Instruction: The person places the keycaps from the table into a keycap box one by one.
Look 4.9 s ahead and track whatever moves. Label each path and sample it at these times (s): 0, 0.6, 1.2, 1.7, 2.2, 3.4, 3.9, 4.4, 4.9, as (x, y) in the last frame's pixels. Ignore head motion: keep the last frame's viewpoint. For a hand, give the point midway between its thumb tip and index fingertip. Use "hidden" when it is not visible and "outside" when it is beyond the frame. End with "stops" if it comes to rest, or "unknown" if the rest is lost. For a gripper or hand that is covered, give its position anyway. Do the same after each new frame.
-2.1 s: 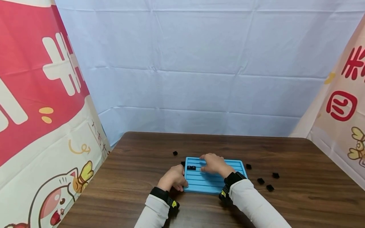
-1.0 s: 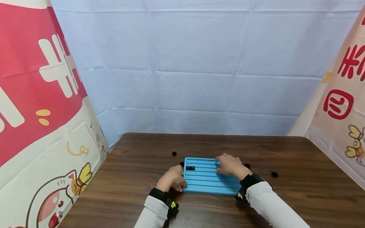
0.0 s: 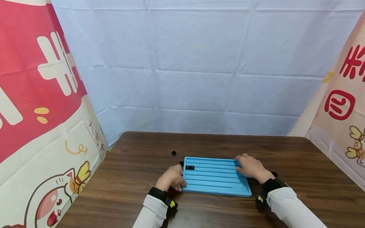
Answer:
small black keycap: (247, 166) (247, 166) (246, 167) (246, 168) (247, 168) (248, 162) (244, 162) (241, 162) (238, 162)
right hand: (240, 165) (249, 166) (249, 168) (251, 169) (251, 169) (248, 165) (245, 164) (243, 163) (240, 163)

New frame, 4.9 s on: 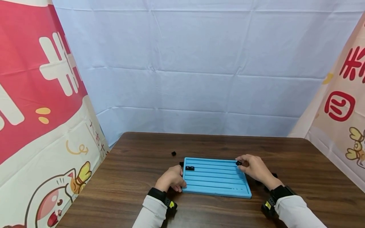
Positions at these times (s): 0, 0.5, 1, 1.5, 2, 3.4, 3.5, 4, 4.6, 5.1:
small black keycap: (239, 163) (237, 164) (236, 165) (235, 164) (233, 163) (211, 167) (209, 167) (203, 165) (199, 166) (195, 168)
right hand: (241, 164) (239, 165) (239, 165) (238, 165) (236, 164) (215, 168) (214, 167) (207, 166) (203, 167) (200, 169)

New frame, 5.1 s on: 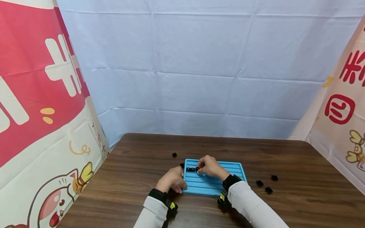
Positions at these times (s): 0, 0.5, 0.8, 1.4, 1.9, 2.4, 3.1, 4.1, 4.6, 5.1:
right hand: (202, 170) (201, 171) (201, 171) (200, 170) (201, 168) (200, 168) (210, 171) (229, 175) (234, 177) (241, 178)

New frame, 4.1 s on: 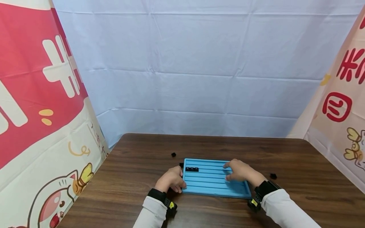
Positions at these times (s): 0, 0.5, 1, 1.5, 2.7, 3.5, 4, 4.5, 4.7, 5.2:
right hand: (228, 174) (233, 176) (240, 176) (249, 178) (256, 179) (258, 180) (259, 180) (258, 180) (258, 180) (258, 175)

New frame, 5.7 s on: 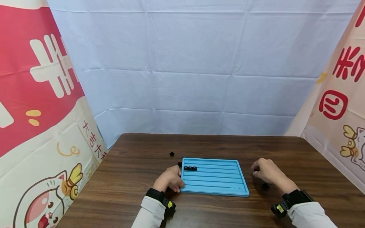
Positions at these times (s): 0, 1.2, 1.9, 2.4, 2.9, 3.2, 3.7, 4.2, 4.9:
small black keycap: (257, 169) (244, 170) (242, 170) (243, 168) (242, 168) (241, 167) (240, 169) stops
right hand: (257, 171) (245, 172) (245, 171) (246, 168) (244, 167) (244, 166) (242, 167) stops

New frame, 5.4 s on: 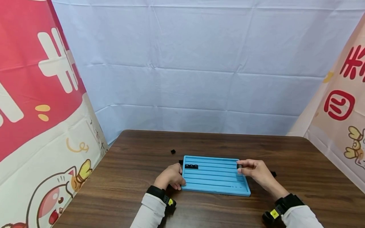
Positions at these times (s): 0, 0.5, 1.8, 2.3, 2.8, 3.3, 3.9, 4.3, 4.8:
small black keycap: (240, 167) (239, 166) (234, 167) (228, 167) (222, 167) (216, 168) (210, 168) (208, 166) (204, 166)
right hand: (242, 166) (242, 167) (236, 166) (231, 167) (225, 168) (220, 169) (214, 168) (212, 167) (208, 166)

